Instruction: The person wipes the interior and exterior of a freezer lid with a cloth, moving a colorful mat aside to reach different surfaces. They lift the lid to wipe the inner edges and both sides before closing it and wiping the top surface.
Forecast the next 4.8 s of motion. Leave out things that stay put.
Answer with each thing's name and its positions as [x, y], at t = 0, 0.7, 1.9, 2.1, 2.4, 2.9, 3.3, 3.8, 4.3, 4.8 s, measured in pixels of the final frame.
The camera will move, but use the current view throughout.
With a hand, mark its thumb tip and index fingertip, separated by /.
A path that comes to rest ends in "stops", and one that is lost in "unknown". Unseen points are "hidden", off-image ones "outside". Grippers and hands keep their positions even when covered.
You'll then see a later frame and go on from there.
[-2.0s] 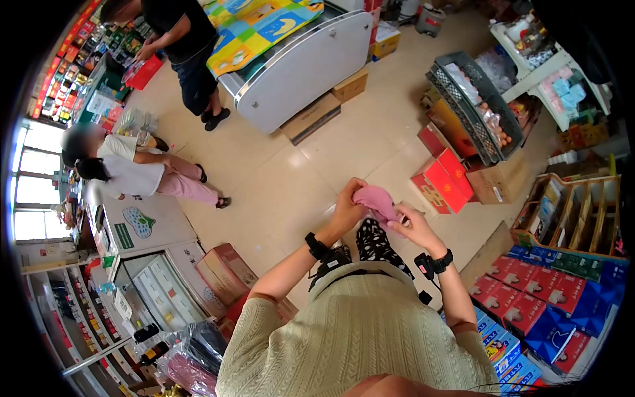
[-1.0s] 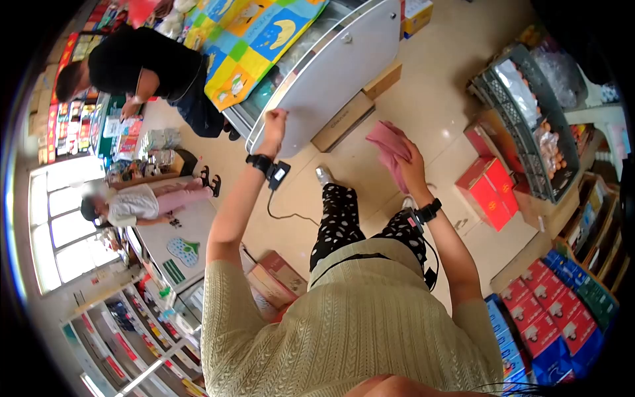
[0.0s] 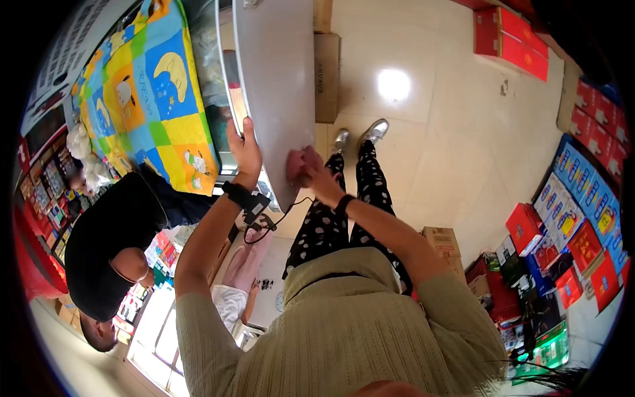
pink cloth: [302, 165] [290, 183] [263, 151] [252, 138] [282, 208] [251, 129] [262, 168] [274, 194] [243, 111] [231, 34]
left hand: [246, 116]/[245, 115] [252, 110]/[248, 106] [227, 115]/[255, 109] [216, 116]/[249, 110] [234, 92]/[247, 78] [239, 102]/[249, 88] [242, 98]/[249, 89] [242, 92]/[252, 88] [212, 89]/[249, 90] [209, 91]/[250, 87]
right hand: [311, 178]/[301, 168] [282, 202]/[285, 191] [267, 168]/[258, 157] [249, 154]/[247, 146] [278, 218]/[280, 217] [249, 146]/[247, 139] [262, 181]/[260, 177] [271, 206]/[269, 201] [245, 128]/[241, 122] [233, 53]/[230, 47]

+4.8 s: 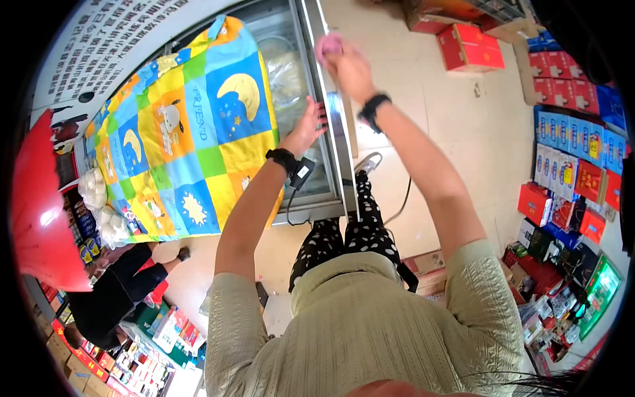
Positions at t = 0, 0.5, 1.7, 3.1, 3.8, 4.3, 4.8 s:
pink cloth: [329, 48] [343, 108] [326, 53] [347, 180] [349, 228] [350, 223] [357, 230]
left hand: [308, 90]/[326, 99] [307, 117]/[320, 116] [324, 132]/[324, 139] [367, 269]/[366, 254] [392, 289]/[389, 275] [398, 282]/[394, 270] [400, 267]/[395, 255]
right hand: [330, 62]/[327, 58] [346, 122]/[344, 119] [332, 65]/[329, 61] [357, 183]/[352, 180] [354, 228]/[349, 224] [360, 219]/[357, 220] [359, 227]/[352, 228]

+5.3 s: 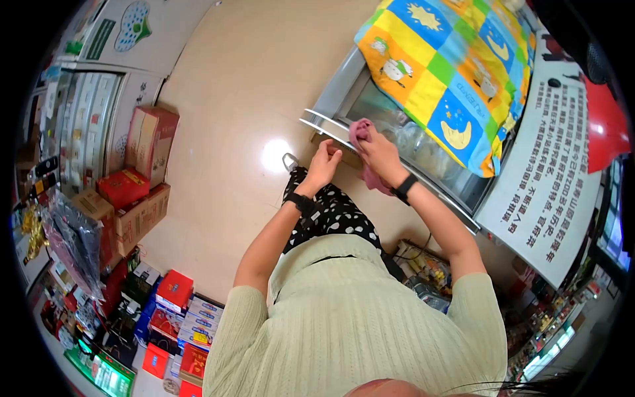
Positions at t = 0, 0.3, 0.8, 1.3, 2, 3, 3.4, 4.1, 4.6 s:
pink cloth: [363, 136] [337, 124] [338, 123] [356, 140] [359, 138] [357, 132] [331, 112] [416, 188] [347, 97]
left hand: [339, 148]/[332, 139] [310, 149]/[307, 144] [313, 148]/[313, 145] [351, 149]/[369, 157] [379, 168]/[362, 150] [379, 156]/[359, 143] [337, 126]/[328, 124] [343, 129]/[343, 124] [338, 64]/[339, 65]
right hand: [356, 145]/[358, 139] [340, 134]/[343, 128] [326, 125]/[326, 118] [361, 158]/[354, 145] [368, 162]/[359, 147] [357, 158]/[352, 137] [327, 130]/[333, 117] [431, 181]/[443, 175] [366, 89]/[371, 82]

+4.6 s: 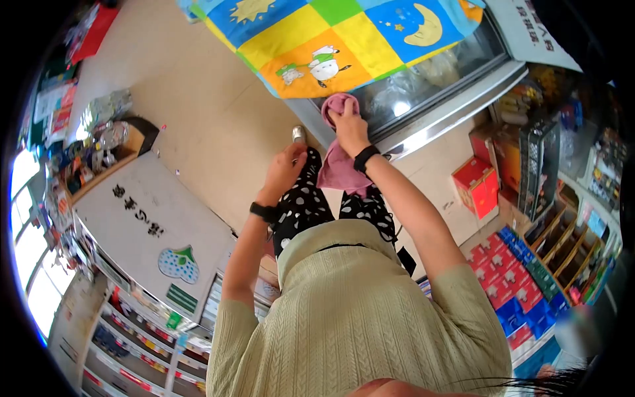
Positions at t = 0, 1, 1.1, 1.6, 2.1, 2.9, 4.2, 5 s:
pink cloth: [340, 142] [333, 206] [341, 202] [378, 160] [370, 121] [460, 81] [447, 35] [381, 19]
colorful cartoon patchwork mat: [332, 35] [332, 35] [332, 35] [332, 35] [332, 35] [332, 35] outside outside
left hand: [307, 152]/[306, 146] [314, 141]/[313, 136] [325, 135]/[325, 130] [372, 171]/[382, 139] [362, 138]/[381, 131] [450, 93]/[466, 96] [448, 46]/[469, 42] [366, 46]/[396, 37]
right hand: [338, 117]/[331, 107] [348, 201]/[345, 197] [359, 200]/[358, 194] [381, 169]/[397, 156] [423, 130]/[444, 136] [422, 128]/[443, 132] [421, 128]/[437, 134] [419, 129]/[436, 134]

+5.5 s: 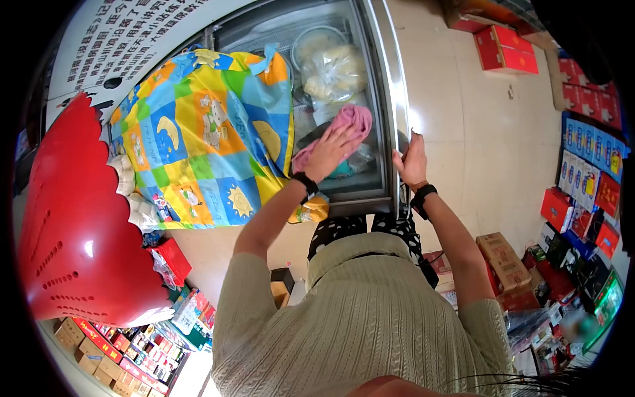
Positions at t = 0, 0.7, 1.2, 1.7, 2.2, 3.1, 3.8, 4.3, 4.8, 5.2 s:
pink cloth: [344, 129] [355, 120] [354, 97] [351, 74] [309, 129] [314, 124] [368, 173] [367, 144] [369, 181] [297, 190]
left hand: [347, 149]/[364, 132] [362, 139]/[374, 119] [364, 106]/[371, 82] [357, 44]/[354, 23] [325, 131]/[322, 108] [329, 123]/[318, 97] [374, 192]/[381, 171] [381, 152]/[381, 125] [365, 197]/[378, 192] [287, 200]/[301, 197]
right hand: [394, 148]/[411, 128] [394, 147]/[410, 127] [394, 148]/[411, 128] [394, 148]/[411, 128] [393, 149]/[408, 130] [393, 146]/[408, 129] [412, 181]/[410, 180] [412, 218]/[413, 217] [401, 217]/[401, 217] [397, 223]/[396, 223]

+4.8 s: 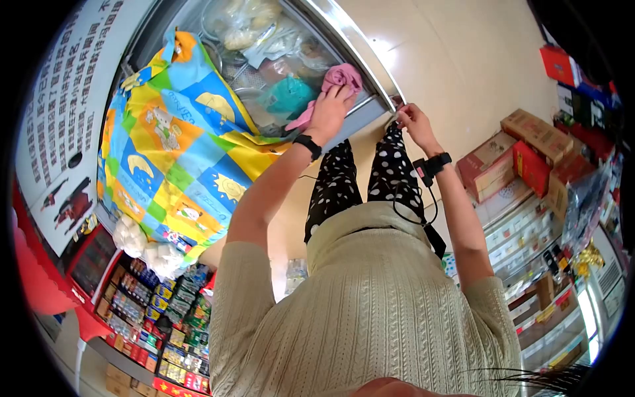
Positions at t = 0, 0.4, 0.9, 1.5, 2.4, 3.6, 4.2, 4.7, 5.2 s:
pink cloth: [337, 85] [272, 139] [348, 114] [294, 158] [316, 147] [337, 124] [369, 109] [352, 118] [346, 122]
left hand: [344, 105]/[355, 92] [267, 156]/[280, 145] [354, 129]/[366, 118] [297, 175]/[305, 157] [317, 155]/[324, 140] [345, 129]/[344, 111] [375, 122]/[385, 105] [358, 132]/[366, 114] [351, 136]/[361, 117]
right hand: [400, 108]/[400, 110] [399, 117]/[399, 119] [402, 136]/[400, 137] [412, 135]/[410, 136] [411, 148]/[409, 149] [421, 152]/[418, 153] [426, 154]/[423, 155] stops

